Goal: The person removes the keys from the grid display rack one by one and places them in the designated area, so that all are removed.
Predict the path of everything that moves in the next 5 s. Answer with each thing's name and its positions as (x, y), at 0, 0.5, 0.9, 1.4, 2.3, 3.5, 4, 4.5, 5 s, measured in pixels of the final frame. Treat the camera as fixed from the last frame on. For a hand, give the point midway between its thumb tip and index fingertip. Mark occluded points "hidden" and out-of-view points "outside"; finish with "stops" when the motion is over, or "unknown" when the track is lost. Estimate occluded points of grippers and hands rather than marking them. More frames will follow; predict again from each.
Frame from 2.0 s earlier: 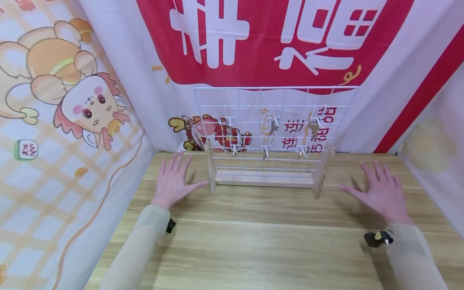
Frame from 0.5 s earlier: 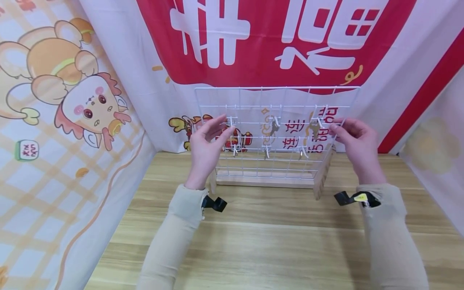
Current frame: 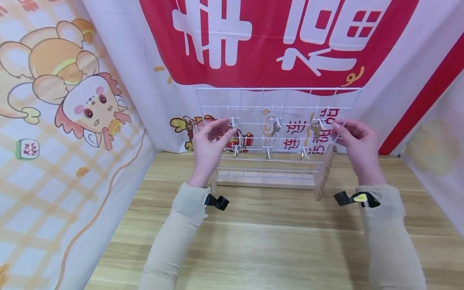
silver key: (231, 131) (231, 130) (232, 131) (232, 138) (234, 164) (269, 207) (290, 214) (296, 215) (295, 215)
left hand: (227, 125) (227, 123) (228, 125) (226, 128) (228, 154) (266, 198) (288, 205) (295, 205) (294, 205)

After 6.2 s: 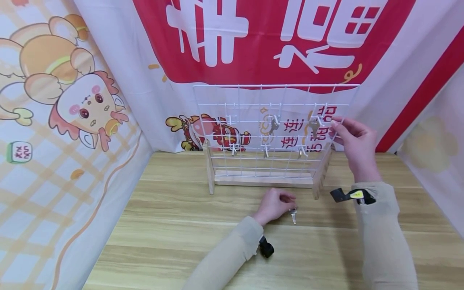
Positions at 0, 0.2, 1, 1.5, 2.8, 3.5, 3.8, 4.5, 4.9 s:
silver key: (274, 126) (274, 126) (274, 126) (274, 126) (274, 127) (275, 134) (276, 134) (277, 133) (277, 148)
left hand: (292, 202) (286, 195) (266, 155) (268, 130) (270, 121) (269, 126) (269, 126) (271, 126) (269, 140)

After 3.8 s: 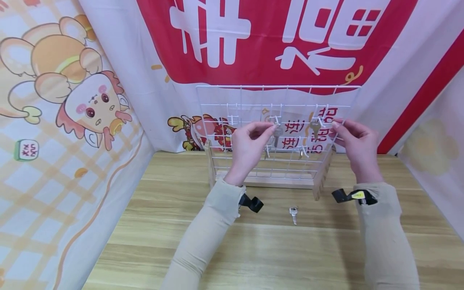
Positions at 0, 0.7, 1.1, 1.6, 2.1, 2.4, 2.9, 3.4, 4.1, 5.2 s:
silver key: (277, 135) (278, 134) (278, 148) (268, 173) (270, 200) (275, 211) (278, 214) stops
left hand: (270, 126) (273, 126) (271, 141) (260, 165) (264, 191) (269, 201) (273, 206) (274, 206) (273, 206) (279, 181)

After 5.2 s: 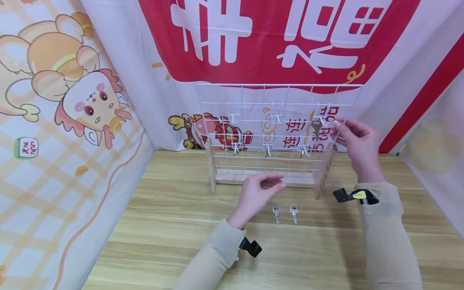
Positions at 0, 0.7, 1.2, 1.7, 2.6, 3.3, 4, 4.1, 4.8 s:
silver key: (317, 127) (317, 127) (317, 127) (317, 127) (318, 128) (321, 133) (325, 138) (323, 142) (289, 178)
left hand: (281, 180) (305, 142) (314, 127) (318, 124) (315, 121) (317, 124) (318, 130) (317, 134) (285, 172)

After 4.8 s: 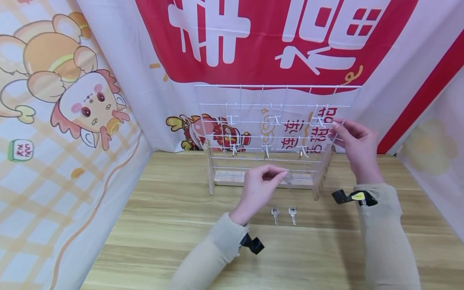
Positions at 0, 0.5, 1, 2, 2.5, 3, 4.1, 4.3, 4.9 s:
silver key: (288, 179) (267, 206) (262, 215) stops
silver key: (234, 153) (234, 153) (234, 153) (234, 153) (234, 153) (234, 153) (233, 153) (231, 154) (230, 162)
left hand: (283, 173) (264, 198) (260, 208) (258, 208) (247, 180) (229, 152) (227, 148) (226, 149) (227, 155)

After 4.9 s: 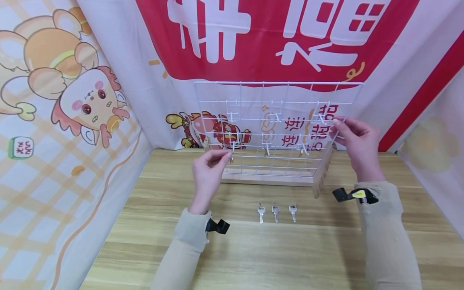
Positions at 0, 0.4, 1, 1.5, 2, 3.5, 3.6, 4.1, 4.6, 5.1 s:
silver key: (230, 160) (232, 173) (236, 194) (240, 206) (242, 211) stops
left hand: (227, 153) (229, 164) (232, 187) (236, 198) (239, 203) (236, 198) (235, 195) (241, 177) (257, 157) (261, 151)

